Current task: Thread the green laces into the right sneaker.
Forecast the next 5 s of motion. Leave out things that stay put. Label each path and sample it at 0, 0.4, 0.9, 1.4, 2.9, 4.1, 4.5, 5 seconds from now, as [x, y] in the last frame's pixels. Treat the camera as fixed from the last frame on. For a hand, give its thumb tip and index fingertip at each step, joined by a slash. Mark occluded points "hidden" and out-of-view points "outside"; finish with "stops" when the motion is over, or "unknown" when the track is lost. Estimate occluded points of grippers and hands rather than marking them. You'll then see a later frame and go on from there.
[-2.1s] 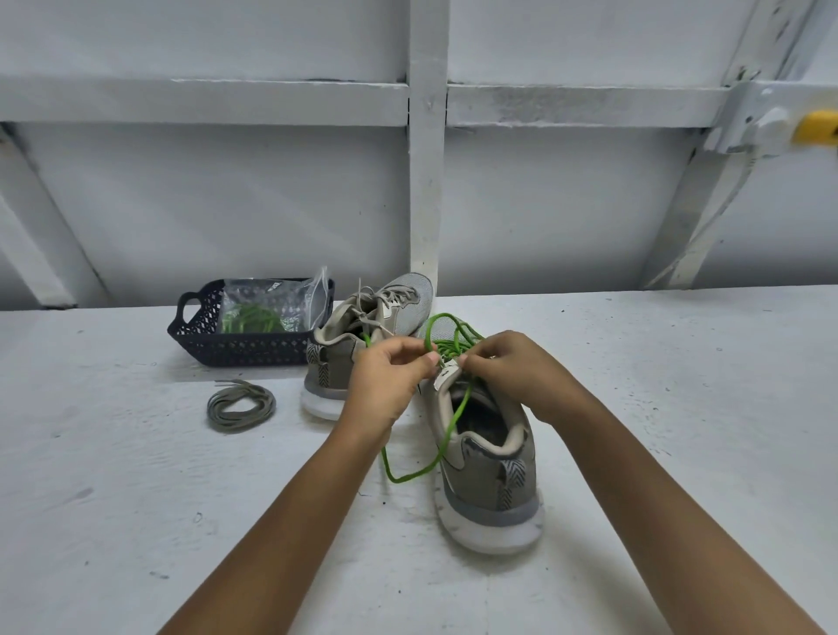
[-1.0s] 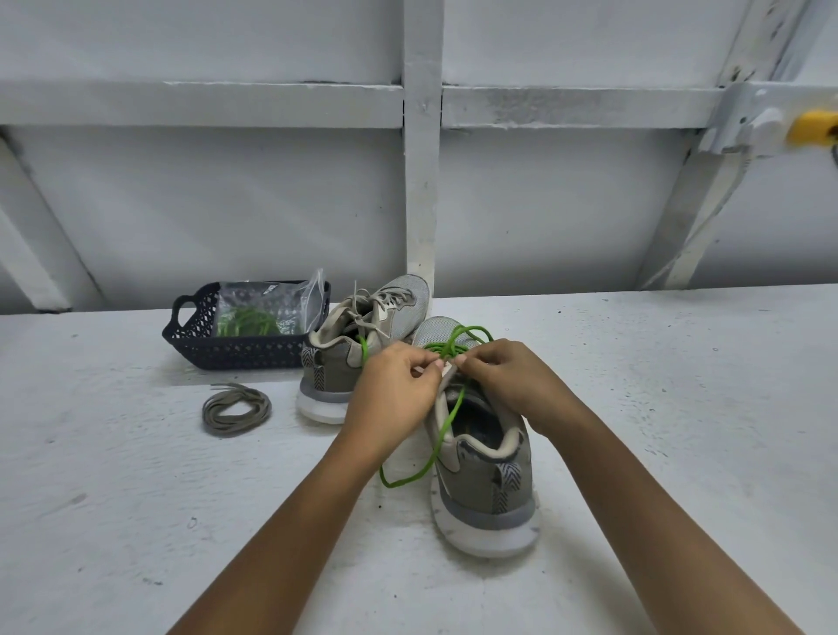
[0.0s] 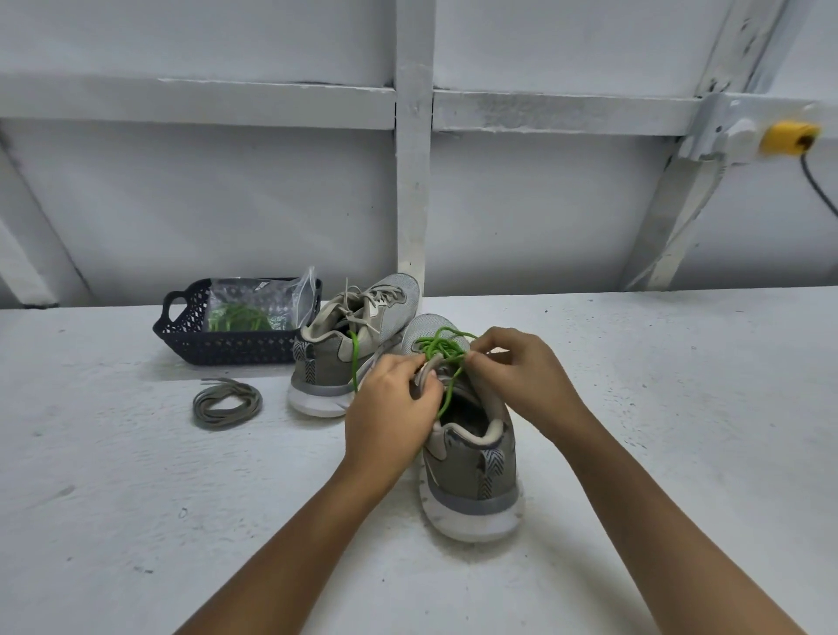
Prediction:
green shoelace: [443, 351] [446, 349] [439, 351] [444, 356] [453, 335] [463, 344] stops
left hand: [429, 369]/[425, 348] [426, 370]/[418, 342] [429, 370]/[421, 350] [430, 369]/[416, 358] [499, 363]/[487, 377] [474, 351]/[466, 361] [493, 372]/[478, 375] [474, 372]/[474, 374]
right hand: [469, 355]/[469, 365] [523, 316]/[533, 327] [452, 359]/[454, 346] [505, 332]/[507, 348] [443, 277]/[432, 267] [493, 346]/[491, 339] [486, 363]/[492, 362] [490, 369]/[487, 382]

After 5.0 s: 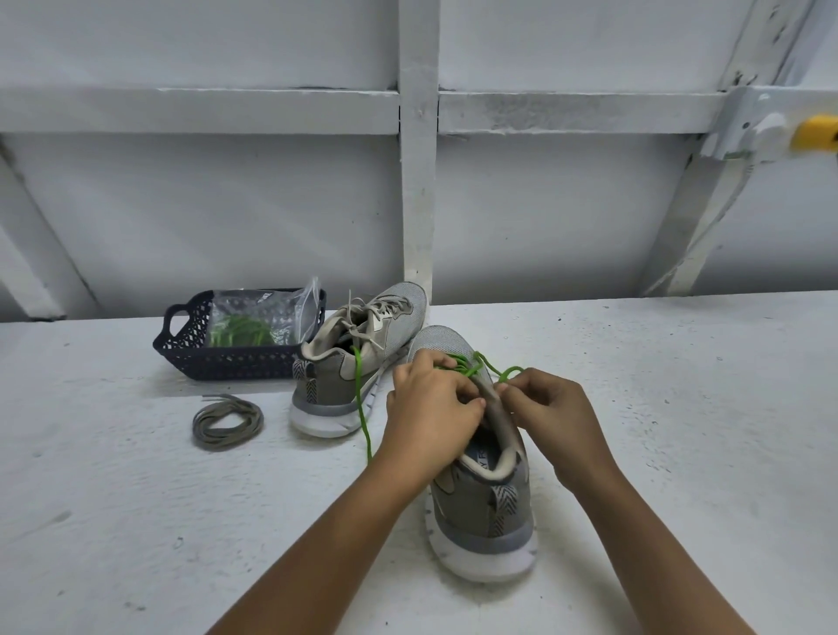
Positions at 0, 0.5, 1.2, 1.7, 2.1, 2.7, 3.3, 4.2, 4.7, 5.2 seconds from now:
green shoelace: [469, 365] [465, 369] [474, 373] [453, 376] [466, 378] [457, 383] [459, 382] [454, 373] [448, 370] [446, 372]
left hand: [483, 391]/[484, 393] [447, 366]/[451, 375] [475, 391]/[465, 374] [393, 330]/[389, 344] [486, 401]/[465, 392] [466, 417]/[455, 434] [432, 341]/[458, 344] [439, 355]/[449, 363] [445, 364]/[446, 347] [425, 407]/[445, 411]
right hand: [500, 387]/[497, 402] [479, 386]/[483, 401] [482, 385]/[481, 385] [482, 385]/[478, 389] [481, 386]/[481, 389] [479, 386]/[481, 387] [486, 368]/[498, 371] [473, 278]/[462, 311] [445, 291]/[440, 327] [480, 272]/[463, 297]

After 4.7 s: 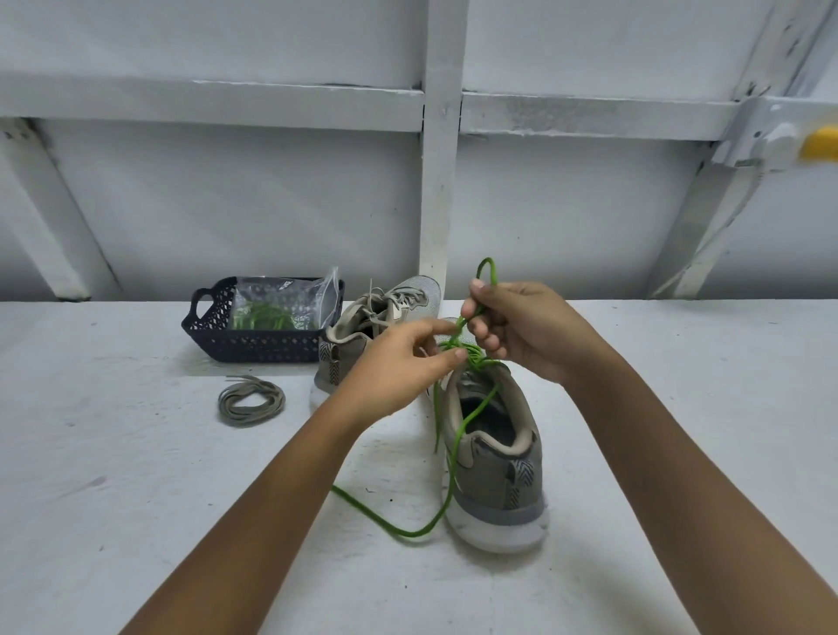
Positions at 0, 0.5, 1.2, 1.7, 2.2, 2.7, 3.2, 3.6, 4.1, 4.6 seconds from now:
green shoelace: [469, 355] [466, 357] [458, 353] [455, 352] [462, 355] [461, 356] [469, 362] [470, 370] stops
left hand: [465, 349]/[466, 334] [446, 388]/[465, 392] [426, 369]/[437, 365] [433, 369]/[449, 369] [446, 364]/[450, 365] [462, 382]/[444, 366] [458, 384]/[447, 378] [457, 386]/[438, 374] [457, 384]/[440, 375] [456, 387]/[435, 368]
right hand: [468, 281]/[464, 313] [501, 264]/[485, 287] [471, 372]/[473, 371] [452, 361]/[477, 396] [465, 385]/[456, 381] [462, 384]/[465, 384] [534, 343]/[539, 355] [521, 389]/[525, 412] [482, 384]/[486, 400] [522, 350]/[523, 364]

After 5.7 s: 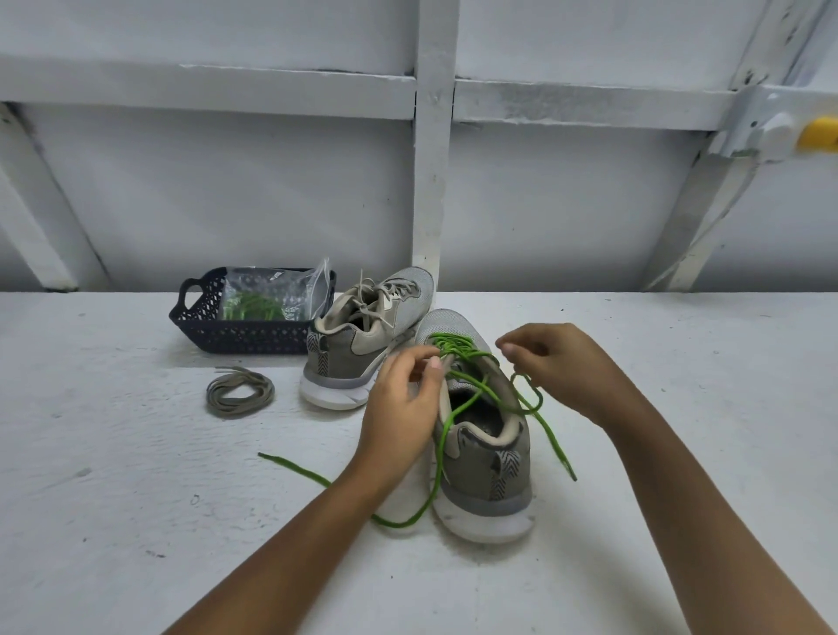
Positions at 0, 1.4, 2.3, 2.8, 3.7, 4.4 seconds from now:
left hand: [437, 358]/[442, 348] [437, 340]/[448, 343] [438, 350]/[446, 350] [441, 338]/[449, 345] [433, 340]/[441, 343] [431, 336]/[436, 337]
right hand: [501, 341]/[490, 348] [481, 342]/[475, 351] [481, 353]/[474, 361] [478, 341]/[474, 353] [476, 342]/[473, 354] [476, 340]/[470, 346]

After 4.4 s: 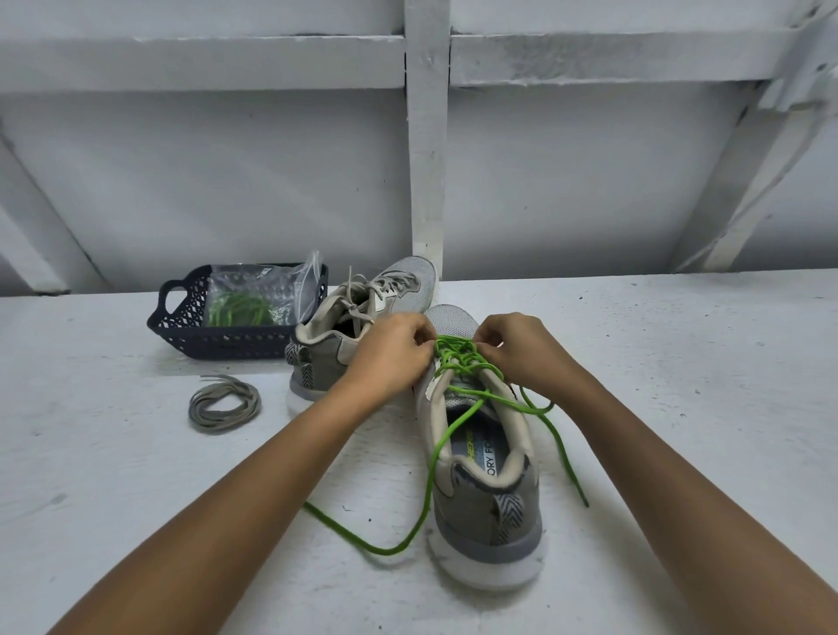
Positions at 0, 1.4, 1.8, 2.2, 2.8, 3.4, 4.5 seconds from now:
green shoelace: [460, 361] [460, 358] [467, 365] [479, 375] [470, 369] [468, 376] [469, 360]
left hand: [429, 338]/[436, 339] [417, 329]/[425, 327] [465, 349]/[463, 351] [477, 383]/[482, 368] [474, 386]/[474, 387] [465, 381]/[467, 377] [453, 372]/[458, 368]
right hand: [480, 340]/[474, 347] [484, 326]/[478, 334] [486, 360]/[493, 368] [500, 378]/[500, 382] [475, 385]/[463, 347] [468, 380]/[465, 384] [513, 294]/[495, 283]

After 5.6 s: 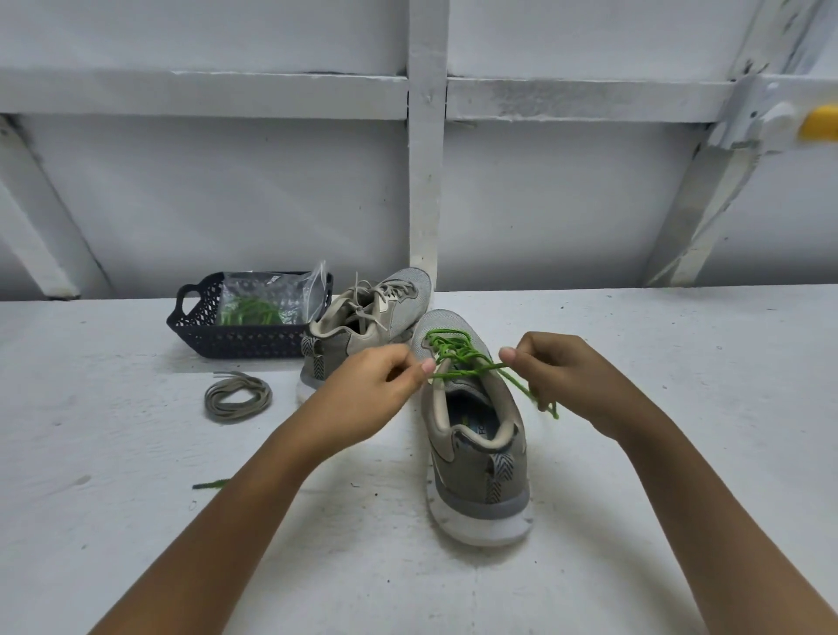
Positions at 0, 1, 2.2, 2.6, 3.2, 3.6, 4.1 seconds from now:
green shoelace: [460, 361] [468, 339] [461, 352] [458, 356] [455, 360] stops
left hand: [436, 358]/[415, 391] [471, 344]/[457, 312] [457, 337]/[472, 348] [396, 338]/[411, 345] [388, 360]/[393, 368] [382, 350]/[399, 333] [437, 373]/[433, 375]
right hand: [494, 347]/[522, 378] [480, 348]/[472, 345] [466, 348]/[464, 355] [527, 360]/[524, 377] [522, 368]/[516, 386] [527, 362]/[518, 344] [495, 370]/[495, 376]

